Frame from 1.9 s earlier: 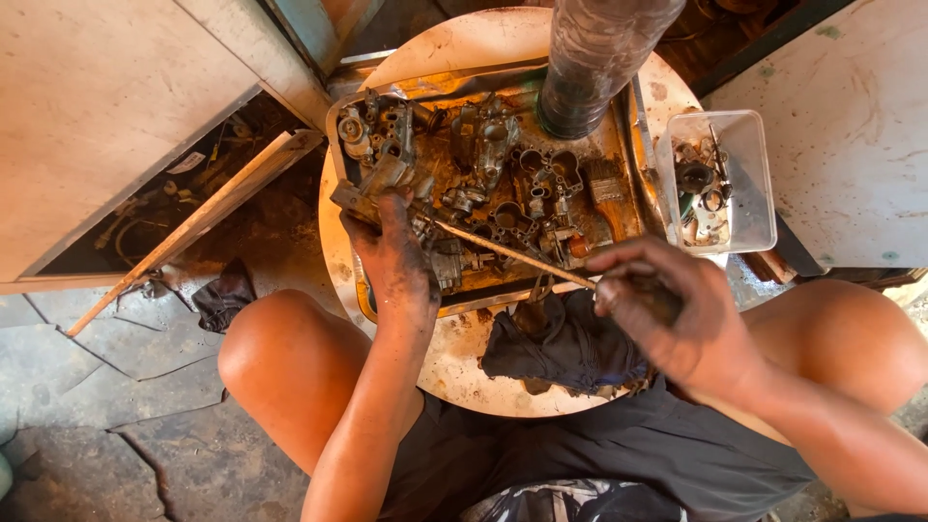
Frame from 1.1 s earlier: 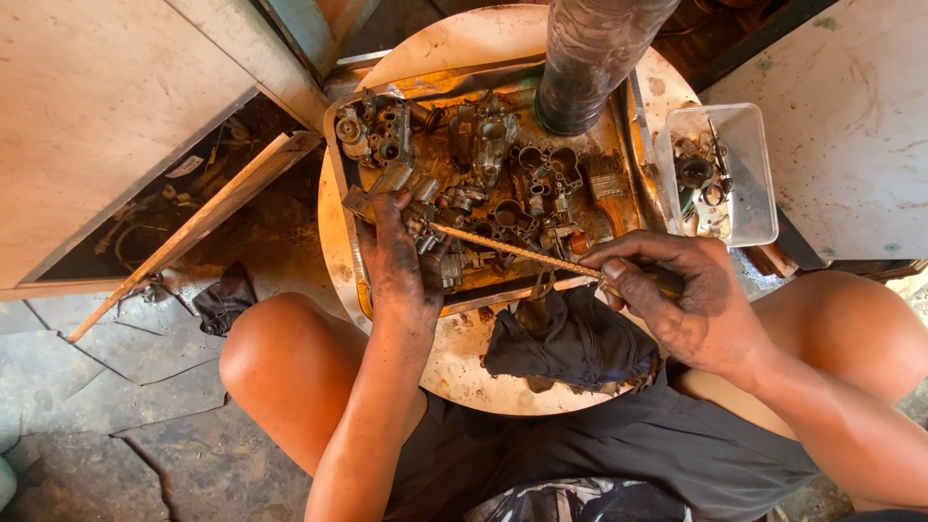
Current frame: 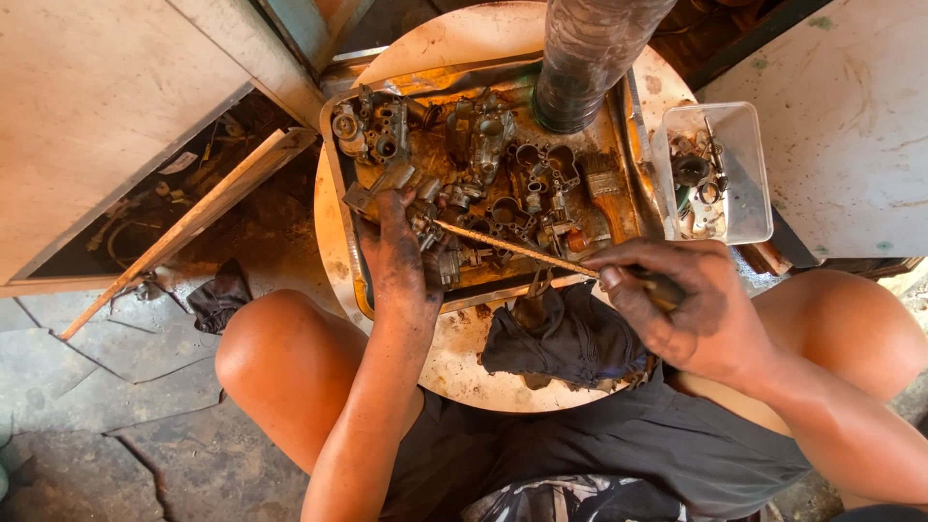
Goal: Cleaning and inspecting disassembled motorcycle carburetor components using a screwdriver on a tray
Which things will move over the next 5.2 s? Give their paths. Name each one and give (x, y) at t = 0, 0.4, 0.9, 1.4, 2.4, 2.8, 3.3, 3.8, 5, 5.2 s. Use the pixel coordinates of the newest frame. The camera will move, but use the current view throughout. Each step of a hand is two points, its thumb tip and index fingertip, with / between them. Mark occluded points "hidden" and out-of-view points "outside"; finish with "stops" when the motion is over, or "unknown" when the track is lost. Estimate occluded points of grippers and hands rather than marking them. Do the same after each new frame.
long screwdriver with worn handle: (563, 264) (559, 266) (564, 269) (564, 271) (561, 283) (557, 280) (557, 272) (557, 265) (567, 281) (567, 279)
metal carburetor body with flange: (405, 212) (398, 215) (402, 217) (402, 218) (391, 220) (381, 218) (383, 223) (379, 223) (394, 219) (394, 220)
left hand: (390, 187)/(403, 196) (379, 190)/(376, 197) (382, 198)/(362, 232) (380, 196)/(372, 217) (405, 200)/(340, 196) (387, 204)/(321, 210) (378, 197)/(320, 215) (351, 209)/(357, 201) (366, 203)/(377, 200) (367, 203)/(372, 201)
right hand: (609, 285)/(585, 272) (613, 283)/(587, 272) (614, 279)/(591, 276) (617, 285)/(593, 279) (605, 312)/(599, 294) (607, 276)/(578, 308) (586, 286)/(604, 272) (612, 301)/(614, 244) (615, 303)/(614, 292) (622, 300)/(619, 284)

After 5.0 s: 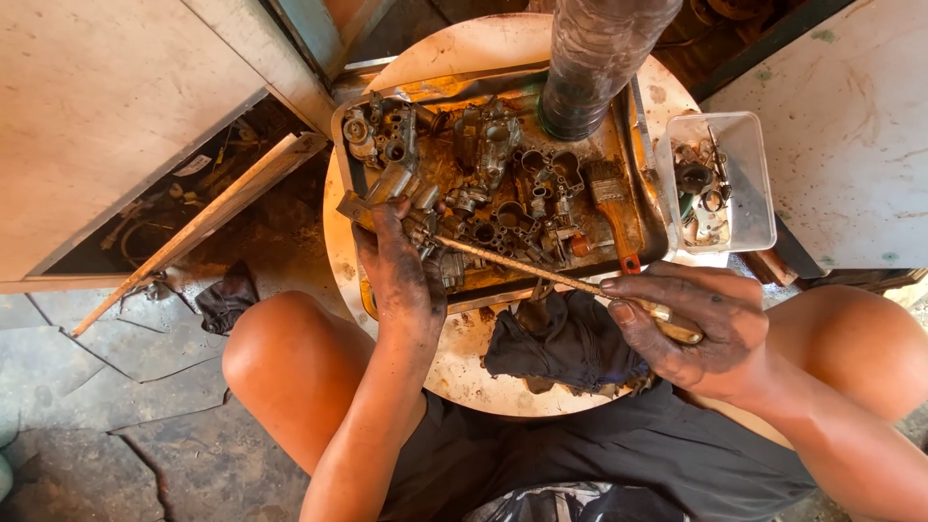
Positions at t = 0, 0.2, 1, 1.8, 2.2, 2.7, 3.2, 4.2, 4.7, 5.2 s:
long screwdriver with worn handle: (570, 281) (570, 279) (551, 307) (558, 286) (550, 297) (557, 296) (579, 294) (563, 316) (571, 319) (571, 310)
metal carburetor body with flange: (402, 220) (401, 221) (399, 223) (390, 220) (395, 219) (404, 225) (441, 219) (408, 218) (404, 221) (415, 222)
left hand: (374, 203)/(385, 202) (376, 203)/(380, 202) (376, 206)/(368, 199) (371, 209)/(336, 197) (405, 204)/(359, 217) (412, 197)/(388, 198) (430, 206)/(453, 208) (417, 225)/(355, 217) (432, 220)/(359, 185) (440, 225)/(349, 202)
right hand: (618, 303)/(616, 292) (625, 301)/(621, 285) (585, 353)/(579, 336) (607, 325)/(615, 323) (596, 321)/(587, 326) (598, 335)/(592, 307) (636, 319)/(626, 321) (599, 339)/(548, 303) (610, 344)/(557, 303) (605, 350)/(574, 311)

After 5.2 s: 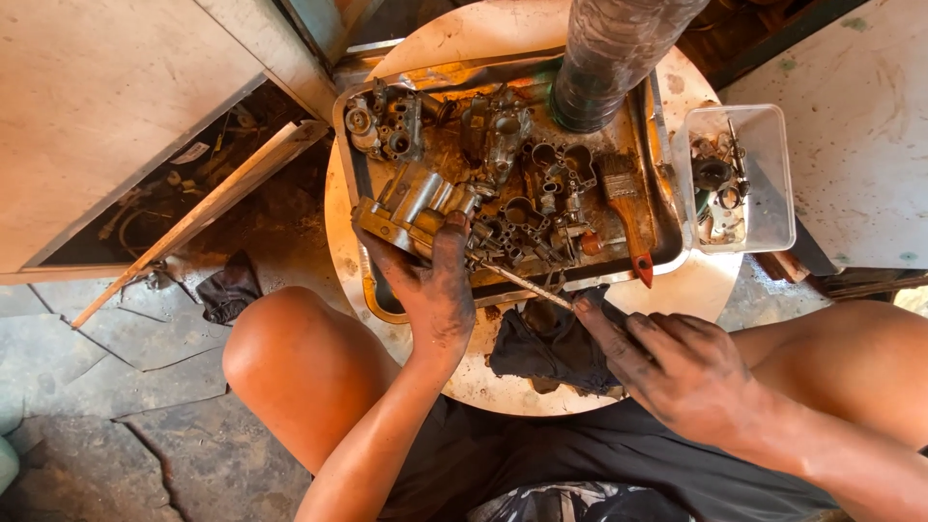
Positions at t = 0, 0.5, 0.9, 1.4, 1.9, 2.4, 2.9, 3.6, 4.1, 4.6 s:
long screwdriver with worn handle: (583, 312) (583, 320) (581, 318) (576, 293) (589, 321) (575, 269) (596, 268) (548, 276) (589, 233) (559, 336)
metal carburetor body with flange: (422, 219) (413, 220) (424, 221) (420, 214) (435, 214) (433, 219) (490, 235) (487, 227) (460, 221) (439, 210)
left hand: (449, 223)/(353, 196) (472, 214)/(370, 181) (472, 225)/(398, 197) (446, 217)/(365, 196) (464, 222)/(401, 184) (486, 221)/(405, 201) (508, 227)/(430, 221) (495, 215)/(460, 194) (424, 188)/(471, 182) (422, 198)/(433, 156)
right hand: (617, 353)/(586, 314) (623, 339)/(580, 332) (629, 356)/(586, 320) (618, 314)/(585, 281) (598, 314)/(565, 338) (604, 304)/(584, 268) (557, 288)/(559, 281) (530, 283)/(539, 290) (599, 270)/(577, 266) (565, 345)/(514, 311)

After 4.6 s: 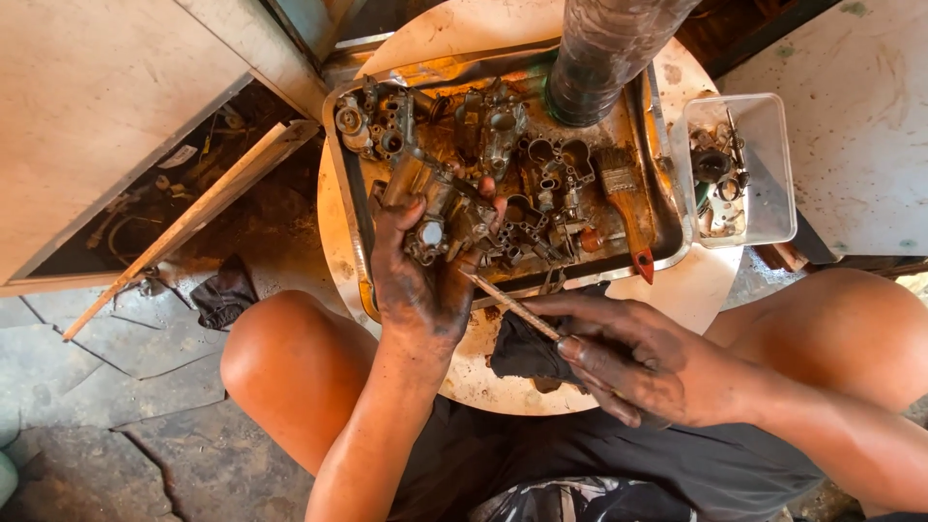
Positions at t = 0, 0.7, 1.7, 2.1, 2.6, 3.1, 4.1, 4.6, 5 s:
long screwdriver with worn handle: (561, 341) (560, 349) (564, 319) (587, 339) (575, 339) (580, 343) (593, 334) stops
metal carburetor body with flange: (435, 213) (411, 218) (420, 223) (431, 219) (434, 219) (428, 220) (436, 221) stops
left hand: (417, 203)/(427, 157) (423, 222)/(422, 166) (431, 220)/(430, 199) (428, 213)/(423, 170) (431, 218)/(449, 203) (436, 225)/(443, 223) (448, 236)/(456, 224) (448, 231)/(469, 203) (447, 225)/(471, 207)
right hand: (568, 351)/(514, 316) (562, 356)/(504, 319) (589, 339)/(556, 302) (604, 347)/(548, 321) (580, 350)/(523, 306) (578, 344)/(516, 309) (606, 342)/(541, 307) (599, 337)/(533, 306) (597, 336)/(530, 301)

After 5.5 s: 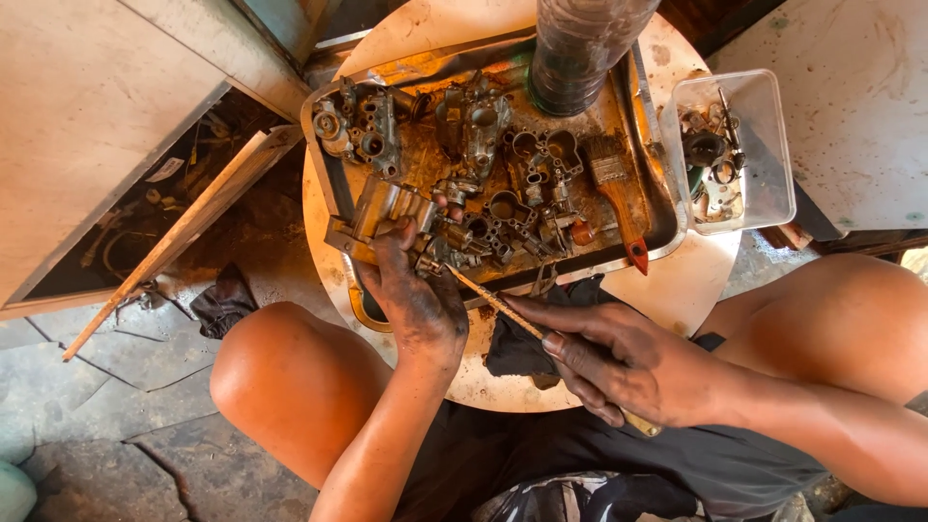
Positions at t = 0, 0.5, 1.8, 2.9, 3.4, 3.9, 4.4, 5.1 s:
long screwdriver with worn handle: (548, 342) (555, 307) (580, 303) (538, 314) (673, 244) (621, 324) (605, 338) (593, 327)
metal carburetor body with flange: (394, 228) (395, 224) (405, 223) (390, 227) (397, 222) (415, 216) (422, 215) (405, 213)
left hand: (396, 232)/(391, 234) (398, 230)/(346, 218) (396, 213)/(351, 203) (360, 200)/(360, 217) (373, 203)/(382, 195) (407, 204)/(429, 186) (407, 202)/(425, 193) (391, 202)/(382, 206)
right hand: (550, 349)/(496, 304) (602, 333)/(530, 285) (605, 310)/(553, 283) (571, 252)/(528, 281) (663, 291)/(661, 231) (655, 372)/(622, 341) (631, 394)/(603, 357) (639, 371)/(610, 344)

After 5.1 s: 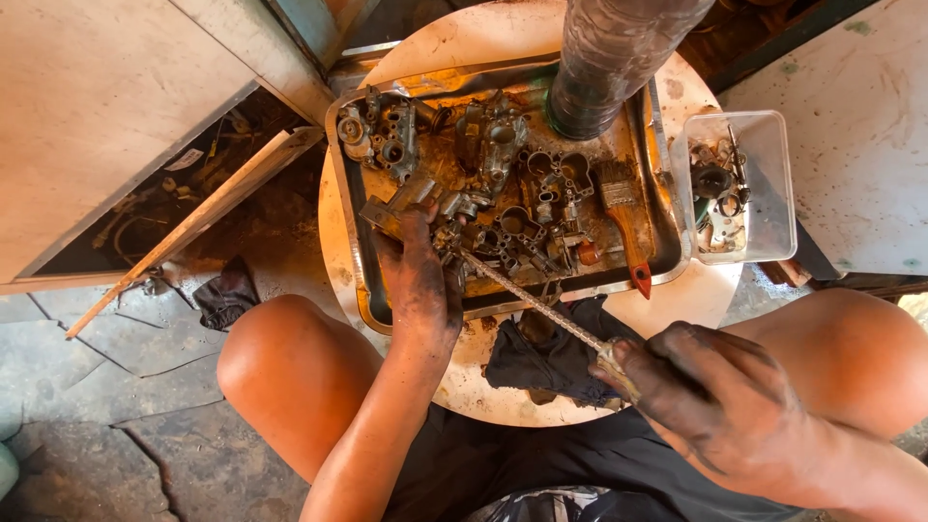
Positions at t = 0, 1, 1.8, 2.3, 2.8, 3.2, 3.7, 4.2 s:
long screwdriver with worn handle: (597, 345) (593, 305) (571, 328) (584, 318) (569, 335) (583, 323) (574, 304) (594, 317)
left hand: (408, 209)/(397, 212) (399, 210)/(386, 202) (398, 208)/(370, 218) (403, 210)/(374, 211) (405, 206)/(397, 207) (408, 204)/(425, 196) (393, 199)/(409, 201) (405, 206)/(393, 204)
right hand: (641, 391)/(614, 363) (678, 342)/(699, 343) (614, 394)/(652, 387) (641, 369)/(673, 382) (617, 403)/(601, 393) (632, 373)/(644, 350) (650, 343)/(664, 308) (700, 351)/(719, 295)

